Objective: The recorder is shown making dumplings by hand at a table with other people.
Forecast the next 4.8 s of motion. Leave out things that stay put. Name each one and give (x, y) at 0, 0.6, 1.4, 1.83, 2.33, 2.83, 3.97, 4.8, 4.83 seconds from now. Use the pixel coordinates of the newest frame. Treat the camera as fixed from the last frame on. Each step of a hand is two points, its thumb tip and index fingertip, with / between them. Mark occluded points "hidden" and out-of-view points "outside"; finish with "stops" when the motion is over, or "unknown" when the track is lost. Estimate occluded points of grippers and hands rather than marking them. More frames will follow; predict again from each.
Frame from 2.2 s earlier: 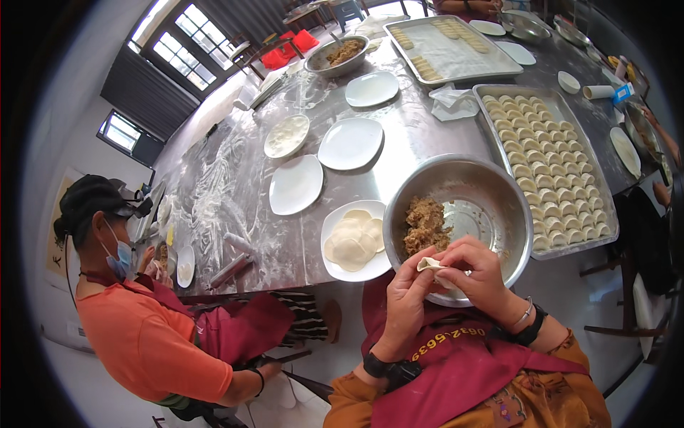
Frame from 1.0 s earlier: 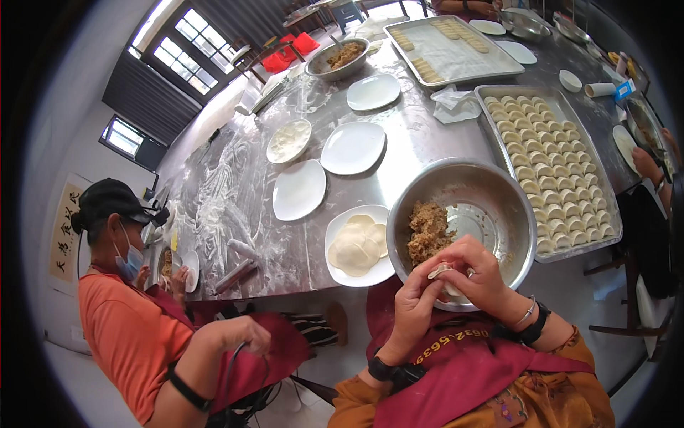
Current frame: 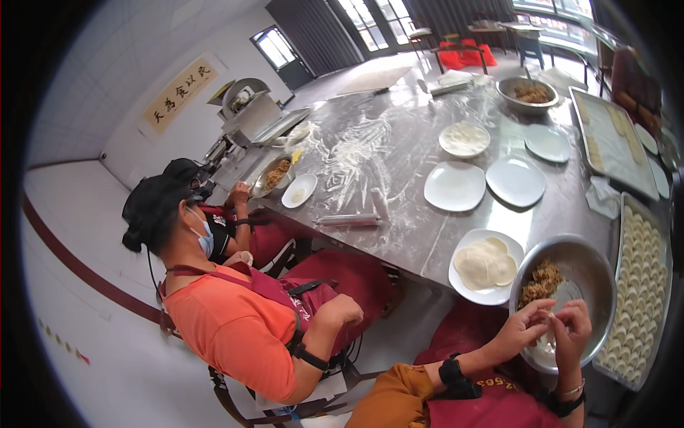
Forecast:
crescent dumpling: (548, 336) (556, 320) (558, 321) (559, 326) (561, 334) (556, 333) (571, 327) (661, 266) (660, 264)
left hand: (546, 327)/(554, 300) (559, 321)/(565, 305) (554, 329)/(558, 306) (554, 317)/(564, 309) (550, 309)/(569, 317) (553, 305)/(572, 319) (564, 296)/(579, 311) (469, 275)/(476, 268) (464, 276)/(471, 268)
right hand: (553, 321)/(558, 317) (557, 318)/(556, 313) (558, 321)/(560, 308) (563, 323)/(568, 306) (569, 332)/(573, 314) (558, 334)/(561, 320) (563, 337)/(572, 310) (663, 262)/(663, 259) (664, 260)/(663, 256)

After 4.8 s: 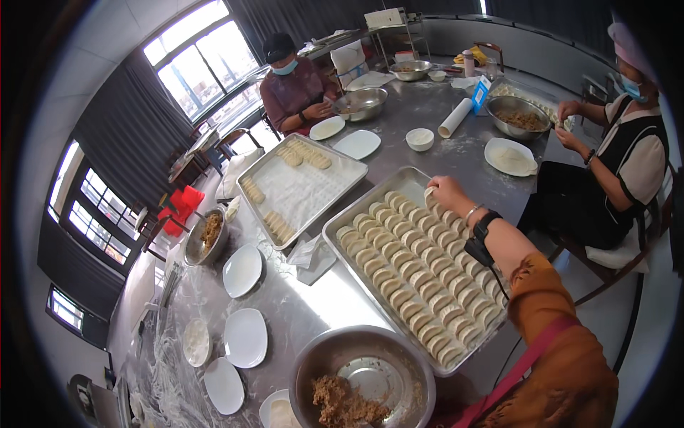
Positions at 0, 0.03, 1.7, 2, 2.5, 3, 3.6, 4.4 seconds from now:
flat metal filling spatula: hidden hidden (380, 423) (380, 423) (369, 423) (369, 425) (367, 418) (352, 427)
left hand: outside outside outside (298, 422)/(284, 414) (296, 422)/(287, 417) outside outside outside
right hand: (430, 191)/(426, 189) (428, 188)/(425, 186) (438, 270)/(424, 272) (421, 419)/(394, 416) outside/(383, 427) (382, 427)/(377, 425) (384, 418)/(377, 415) (361, 425)/(356, 422)

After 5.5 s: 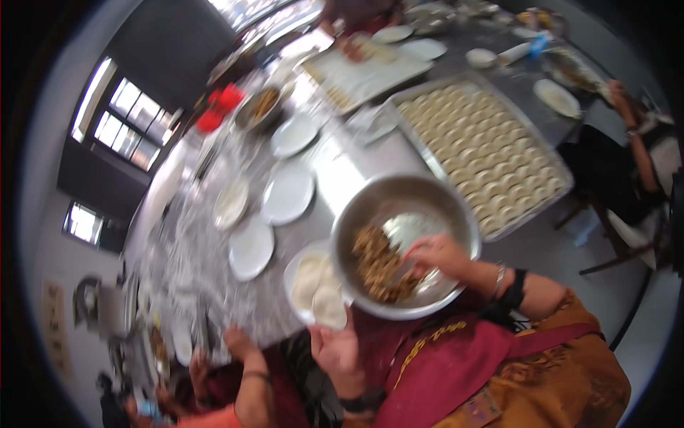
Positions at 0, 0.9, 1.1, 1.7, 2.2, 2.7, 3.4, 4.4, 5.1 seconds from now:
round dumpling wrapper: (329, 307) (346, 275) (351, 272) (418, 233) (456, 223) (476, 224) (418, 245) (393, 274) (395, 276)
flat metal filling spatula: (403, 271) (392, 281) (392, 282) (424, 247) (439, 255) (441, 246) (425, 267) stops
left hand: (306, 327)/(314, 302) (345, 280)/(373, 258) (343, 280)/(369, 258) (357, 273)/(368, 255) (359, 272)/(372, 252) (368, 271)/(381, 252) (352, 278)/(381, 256) (370, 286)/(393, 268) (360, 289)/(385, 268)
right hand: (410, 256)/(406, 261) (432, 306)/(418, 299) (434, 302)/(422, 296) (458, 241)/(447, 237) (473, 236)/(463, 239) (477, 234)/(465, 236) (463, 286)/(454, 280) (458, 247)/(450, 249) (459, 241)/(450, 245)

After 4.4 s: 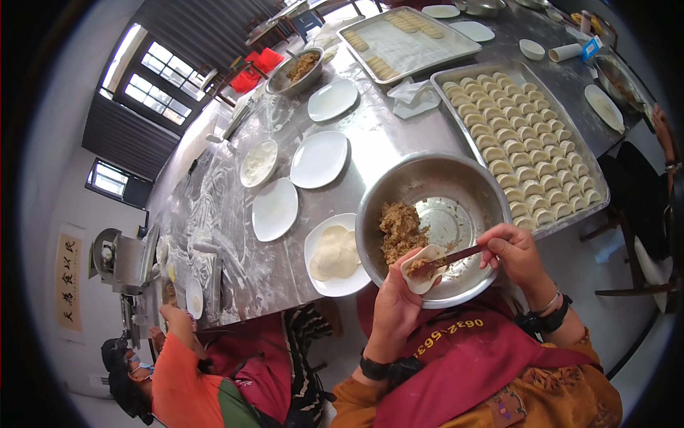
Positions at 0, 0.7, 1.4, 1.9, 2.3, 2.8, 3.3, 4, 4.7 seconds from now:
round dumpling wrapper: (422, 269) (416, 266) (417, 268) (422, 271) (389, 273) (353, 285) (425, 263) (437, 265) (439, 267)
flat metal filling spatula: (452, 258) (448, 255) (446, 266) (454, 255) (459, 239) (448, 272) (459, 299) stops
left hand: (393, 264)/(420, 249) (382, 266)/(411, 248) (382, 269)/(413, 250) (388, 268)/(418, 251) (350, 278)/(374, 258) (323, 292)/(341, 271) (387, 255)/(422, 240) (409, 260)/(435, 246) (453, 288)/(442, 248)
right hand: (490, 240)/(481, 240) (492, 234)/(482, 236) (485, 254)/(475, 253) (499, 228)/(489, 230) (507, 215)/(497, 216) (469, 274)/(463, 270) (462, 300)/(456, 271) (455, 283)/(456, 278) (451, 271)/(457, 266)

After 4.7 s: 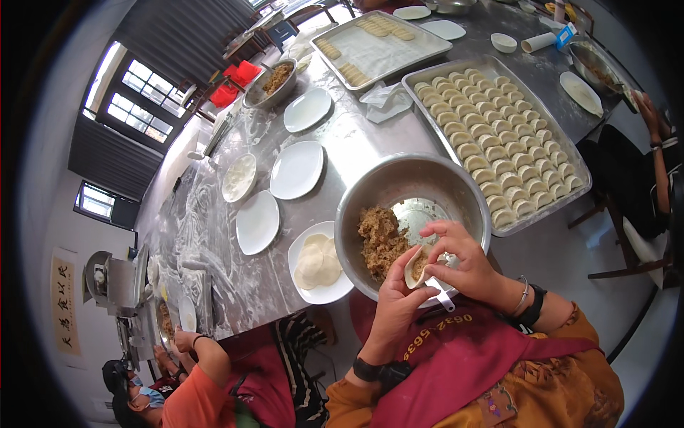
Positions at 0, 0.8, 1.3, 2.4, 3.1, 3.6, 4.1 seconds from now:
round dumpling wrapper: (420, 267) (419, 275) (419, 268) (425, 271) (427, 276) (433, 275) (423, 265)
left hand: (435, 287)/(421, 249) (421, 289)/(411, 256) (419, 277)/(414, 257) (426, 275)/(425, 260) (433, 279)/(429, 257) (433, 280)/(435, 260) (424, 271)/(419, 247)

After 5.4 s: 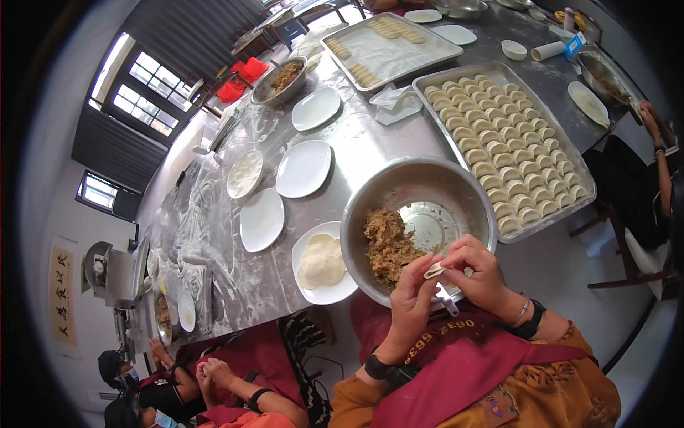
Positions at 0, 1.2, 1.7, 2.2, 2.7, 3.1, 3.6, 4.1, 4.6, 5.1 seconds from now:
round dumpling wrapper: (437, 274) (433, 276) (435, 272) (442, 274) (442, 277) (441, 275) (452, 267) (456, 270) (454, 268) (455, 275)
left hand: (435, 280)/(432, 257) (430, 279)/(422, 251) (438, 280)/(422, 248) (438, 283)/(429, 252) (444, 279)/(439, 262) (446, 284)/(436, 257) (437, 281)/(437, 251) (426, 269)/(447, 249) (429, 269)/(451, 250) (429, 262)/(456, 252)
right hand: (444, 270)/(449, 265) (435, 273)/(436, 267) (435, 273)/(435, 261) (436, 283)/(425, 267) (440, 278)/(433, 272) (443, 274)/(436, 268) (451, 266)/(444, 250) (461, 268)/(453, 253) (454, 272)/(448, 259) (452, 281)/(449, 274)

